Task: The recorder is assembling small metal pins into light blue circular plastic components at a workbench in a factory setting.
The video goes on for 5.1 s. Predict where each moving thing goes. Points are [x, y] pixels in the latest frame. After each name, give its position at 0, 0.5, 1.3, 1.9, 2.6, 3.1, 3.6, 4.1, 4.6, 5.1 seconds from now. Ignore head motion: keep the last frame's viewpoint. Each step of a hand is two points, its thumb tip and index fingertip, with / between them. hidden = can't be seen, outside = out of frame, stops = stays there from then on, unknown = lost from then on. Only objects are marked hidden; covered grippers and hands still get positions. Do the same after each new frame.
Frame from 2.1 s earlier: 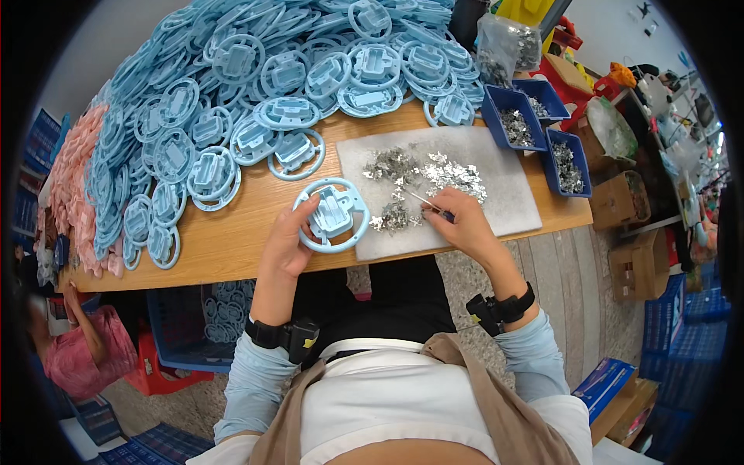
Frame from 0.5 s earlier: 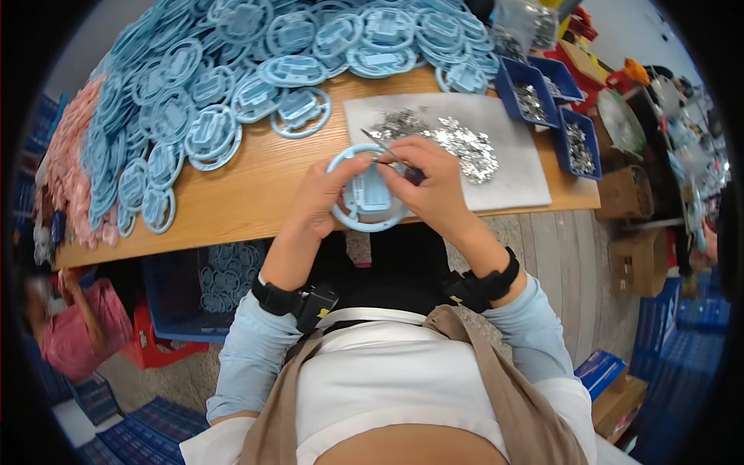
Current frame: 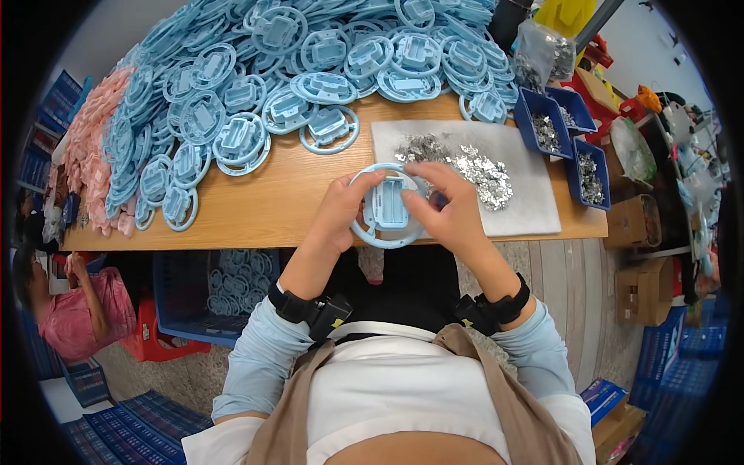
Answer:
light blue plastic wheel: [387, 206] [392, 207] [377, 195] [378, 182] [391, 194] [389, 200] [372, 187] [368, 186] [364, 186] [371, 172]
small blue-handled screwdriver: [430, 193] [432, 165] [478, 180] [456, 190] [438, 179] [396, 174] hidden hidden hidden [409, 153]
left hand: [380, 173]/[388, 177] [381, 181]/[390, 186] [363, 200]/[373, 185] [365, 185]/[366, 169] [375, 178]/[385, 174] [384, 189]/[388, 177] [358, 172]/[365, 167] [352, 172]/[361, 168] [350, 173]/[359, 164] [349, 154]/[366, 156]
right hand: [409, 197]/[408, 172] [408, 188]/[408, 171] [464, 181]/[461, 174] [456, 199]/[456, 192] [422, 184]/[424, 178] [398, 181]/[401, 174] [405, 198]/[392, 169] [395, 208]/[380, 175] [399, 191]/[389, 164] [402, 162]/[391, 157]

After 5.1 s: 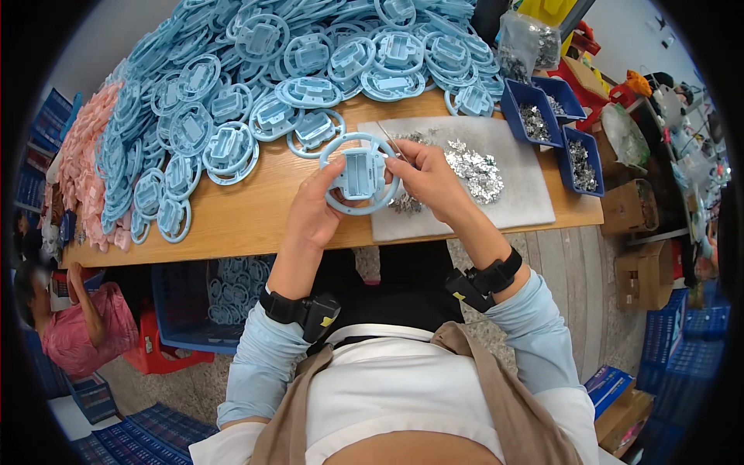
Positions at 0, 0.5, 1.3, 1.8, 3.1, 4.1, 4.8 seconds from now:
light blue plastic wheel: [359, 173] [365, 185] [347, 213] [346, 211] [374, 199] stops
small blue-handled screwdriver: [396, 151] [396, 158] [381, 187] [388, 152] [375, 171] [415, 168] [400, 172]
left hand: [336, 157]/[354, 157] [346, 160]/[359, 162] [331, 191]/[339, 190] [331, 185]/[337, 182] [366, 168]/[371, 162] [371, 170]/[380, 176] [376, 172]/[382, 175]
right hand: [389, 161]/[378, 157] [391, 172]/[380, 172] [382, 193]/[374, 191] [391, 160]/[391, 153] [386, 186]/[389, 179] [387, 186]/[392, 163] [404, 177]/[391, 167]

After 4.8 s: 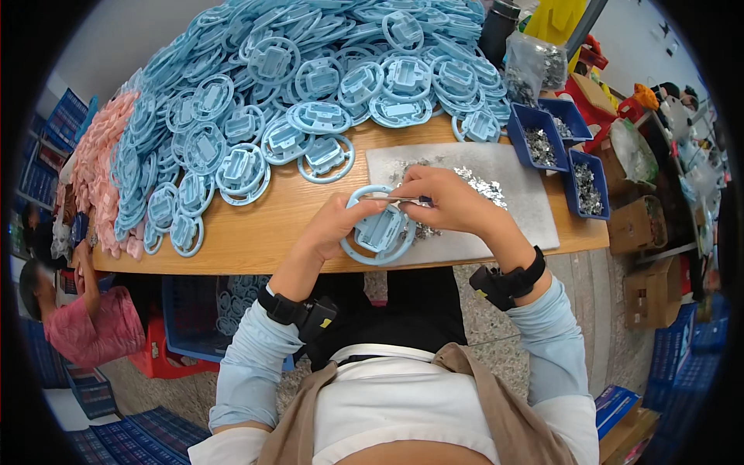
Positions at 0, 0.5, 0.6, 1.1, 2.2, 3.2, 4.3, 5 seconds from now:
light blue plastic wheel: [379, 224] [328, 223] [264, 265] hidden hidden hidden hidden hidden
small blue-handled screwdriver: [405, 200] [429, 173] [437, 176] [370, 174] [426, 179] [468, 176] [451, 212] [439, 214]
light blue plastic wheel: [241, 169] [241, 169] [241, 169] [241, 169] [268, 166] [286, 162] stops
light blue plastic wheel: hidden hidden hidden hidden hidden [229, 190] [379, 199] [385, 235]
left hand: [381, 200]/[387, 202] [304, 207]/[318, 204] [244, 252]/[261, 244] [201, 283]/[208, 279] [266, 187]/[242, 132] [225, 199]/[204, 175] [364, 190]/[368, 181] [381, 227]/[383, 214]
right hand: [409, 205]/[396, 195] [420, 184]/[417, 172] [428, 187]/[425, 178] [369, 183]/[370, 180] [411, 192]/[410, 187] [453, 186]/[449, 184] [428, 215]/[430, 204] [418, 218]/[421, 211]

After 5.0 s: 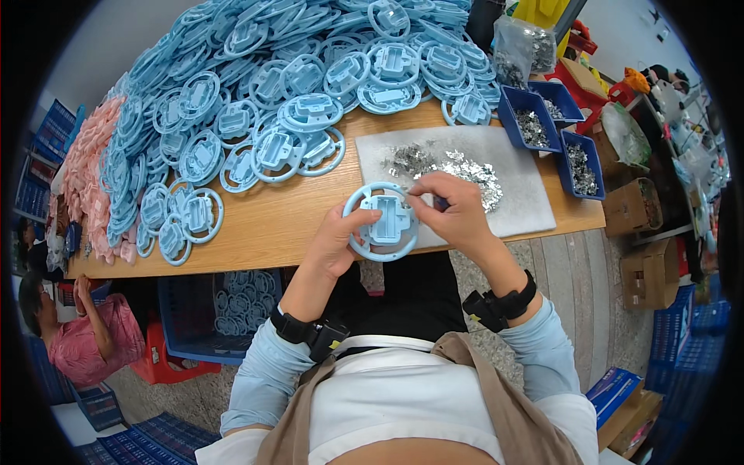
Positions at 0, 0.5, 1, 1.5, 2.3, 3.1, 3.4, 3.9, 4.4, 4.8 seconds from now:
small blue-handled screwdriver: [435, 198] [393, 211] [415, 210] [407, 185] [460, 185] [399, 177] [387, 187] [385, 214] [398, 185] [391, 199]
light blue plastic wheel: [381, 221] [381, 225] [383, 230] [381, 227] [346, 214] [379, 213] [377, 215] [372, 215] [376, 222] [374, 223]
left hand: [377, 213]/[378, 200] [382, 200]/[387, 198] [383, 207]/[385, 203] [376, 216]/[383, 205] [325, 196]/[337, 192] [378, 210]/[376, 190] [377, 209]/[373, 190] [358, 199]/[365, 189] [361, 204]/[368, 192] [353, 208]/[366, 204]
right hand: [414, 203]/[417, 195] [399, 214]/[397, 200] [404, 212]/[399, 198] [394, 207]/[395, 202] [459, 187]/[456, 183] [389, 189]/[393, 184] [388, 194]/[392, 190] [387, 215]/[382, 194] [382, 206]/[383, 188] [382, 204]/[380, 182]

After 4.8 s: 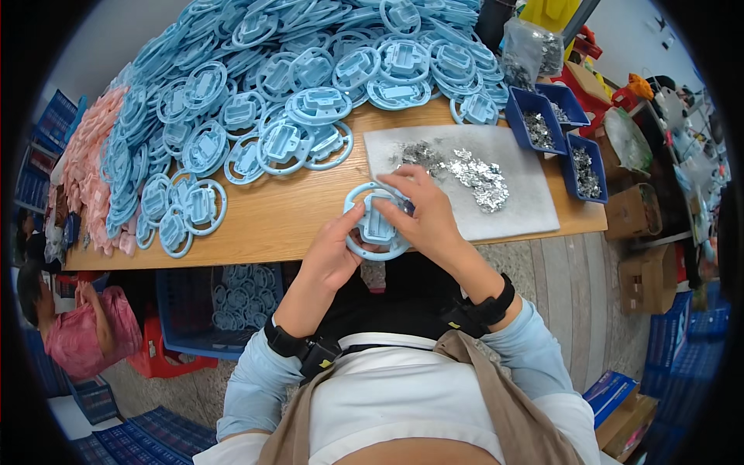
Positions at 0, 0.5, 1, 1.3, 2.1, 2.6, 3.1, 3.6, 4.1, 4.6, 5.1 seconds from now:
small blue-handled screwdriver: [398, 195] [395, 191] [393, 188] [392, 185] [416, 206] [444, 144] [449, 138] [438, 126] [406, 171] [409, 184] [418, 207]
light blue plastic wheel: [379, 220] [367, 210] [365, 209] [354, 210] [352, 228] [359, 228] [363, 234] [386, 217] [387, 226] stops
left hand: [358, 204]/[371, 201] [354, 201]/[357, 192] [352, 204]/[355, 192] [329, 196]/[342, 191] [336, 205]/[344, 204] [341, 203]/[351, 205] [345, 207]/[352, 204] [384, 190]/[387, 185] [391, 200]/[395, 194] [377, 191]/[380, 184] [373, 196]/[376, 184]
right hand: [388, 201]/[386, 179] [396, 226]/[376, 199] [391, 233]/[372, 200] [389, 211]/[385, 178] [403, 201]/[398, 187] [446, 148]/[447, 142] [441, 143]/[439, 139] [432, 144]/[433, 139] [397, 192]/[398, 184] [403, 206]/[406, 197] [398, 212]/[398, 191]

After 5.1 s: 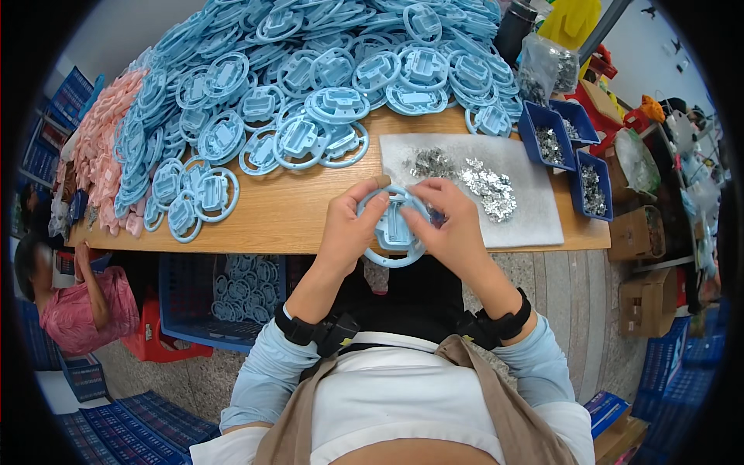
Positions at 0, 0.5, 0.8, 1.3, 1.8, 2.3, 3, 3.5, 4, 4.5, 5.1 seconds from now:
small blue-handled screwdriver: [430, 210] [387, 209] [370, 233] [463, 173] [408, 208] [412, 195] [412, 200] [383, 230] [383, 235] [385, 219] [401, 200]
light blue plastic wheel: [300, 141] [300, 141] [300, 141] [300, 141] [272, 139] [295, 182] [364, 226] [371, 228] stops
light blue plastic wheel: [393, 226] [356, 239] [264, 267] hidden hidden hidden hidden hidden hidden hidden hidden
left hand: [387, 197]/[390, 185] [345, 215]/[356, 214] [255, 255]/[263, 253] [270, 142]/[252, 130] [282, 128]/[270, 121] [288, 172]/[288, 164] [348, 202]/[362, 200] [364, 201]/[374, 202] [366, 206]/[375, 206] [377, 205]/[381, 206] [370, 203]/[376, 204]
right hand: [410, 214]/[411, 193] [364, 225]/[367, 200] [343, 238]/[347, 215] [459, 186]/[456, 192] [415, 217]/[415, 211] [415, 200]/[408, 193] [392, 204]/[394, 196] [396, 228]/[388, 215] [397, 230]/[391, 219] [394, 228]/[390, 212] [391, 214]/[390, 199]

